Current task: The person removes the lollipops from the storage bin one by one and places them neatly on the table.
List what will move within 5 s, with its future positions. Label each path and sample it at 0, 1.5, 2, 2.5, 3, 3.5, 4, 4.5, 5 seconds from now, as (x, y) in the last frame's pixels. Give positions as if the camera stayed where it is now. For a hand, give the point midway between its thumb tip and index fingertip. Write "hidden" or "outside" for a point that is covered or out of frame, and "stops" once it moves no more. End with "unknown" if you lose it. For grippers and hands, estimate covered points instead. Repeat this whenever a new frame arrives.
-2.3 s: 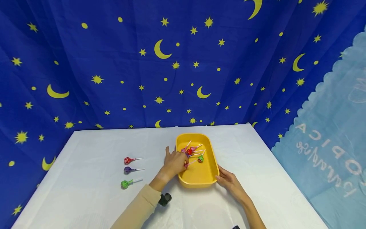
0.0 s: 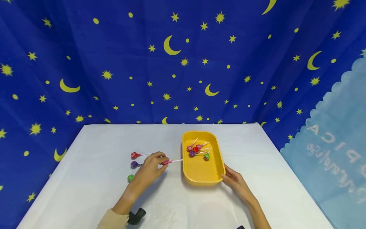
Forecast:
pink lollipop: (166, 163) (131, 192) (130, 191) (127, 190) stops
left hand: (168, 163) (131, 195) (131, 193) (134, 186) (150, 175) (181, 162) (195, 157) (193, 157) (191, 157)

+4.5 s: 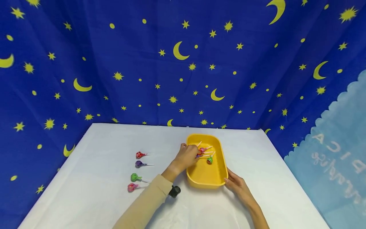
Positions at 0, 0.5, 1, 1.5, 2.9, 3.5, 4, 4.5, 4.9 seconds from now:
purple lollipop: (198, 156) (197, 156) (197, 157) (199, 156) (199, 155) (198, 155) (192, 152) (181, 146) (173, 147)
left hand: (197, 159) (195, 159) (195, 157) (196, 156) (196, 157) (196, 157) (192, 153) (181, 150) (173, 149)

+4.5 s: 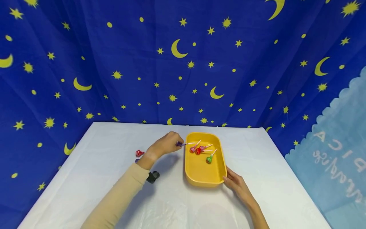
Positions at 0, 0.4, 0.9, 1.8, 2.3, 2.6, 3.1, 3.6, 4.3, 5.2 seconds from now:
purple lollipop: (180, 144) (172, 146) (168, 150) (166, 150) (167, 149) (164, 151) stops
left hand: (180, 148) (172, 148) (167, 152) (165, 152) (164, 151) (167, 147) (179, 145) (193, 145) (205, 153) (209, 158)

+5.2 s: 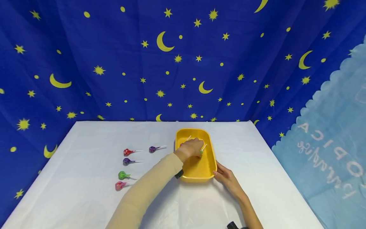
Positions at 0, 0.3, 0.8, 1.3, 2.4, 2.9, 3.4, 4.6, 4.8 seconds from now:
green lollipop: (202, 152) (201, 154) (200, 155) (200, 156) (200, 153) (198, 153) (195, 153) (176, 153) (170, 152)
left hand: (199, 154) (198, 155) (196, 154) (200, 152) (197, 152) (194, 153) (193, 154) (175, 154) (170, 154)

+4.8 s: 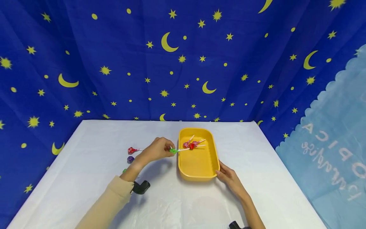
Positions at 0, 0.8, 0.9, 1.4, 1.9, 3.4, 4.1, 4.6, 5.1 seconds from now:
green lollipop: (174, 151) (156, 156) (157, 157) (157, 157) (156, 157) hidden hidden (154, 156) (154, 156)
left hand: (173, 153) (155, 157) (155, 158) (156, 159) (156, 157) (185, 146) (192, 148) stops

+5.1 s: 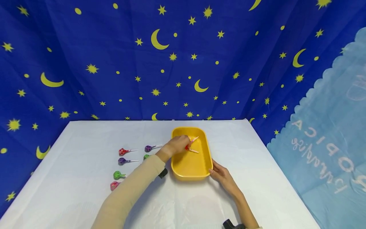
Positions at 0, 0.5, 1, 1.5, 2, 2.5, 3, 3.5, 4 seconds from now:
red lollipop: (188, 148) (187, 150) (185, 151) (181, 153) (178, 151) (173, 152) (161, 154) (151, 159) (145, 167)
left hand: (188, 148) (186, 151) (185, 153) (182, 155) (179, 155) (175, 155) (162, 158) (152, 163) (146, 171)

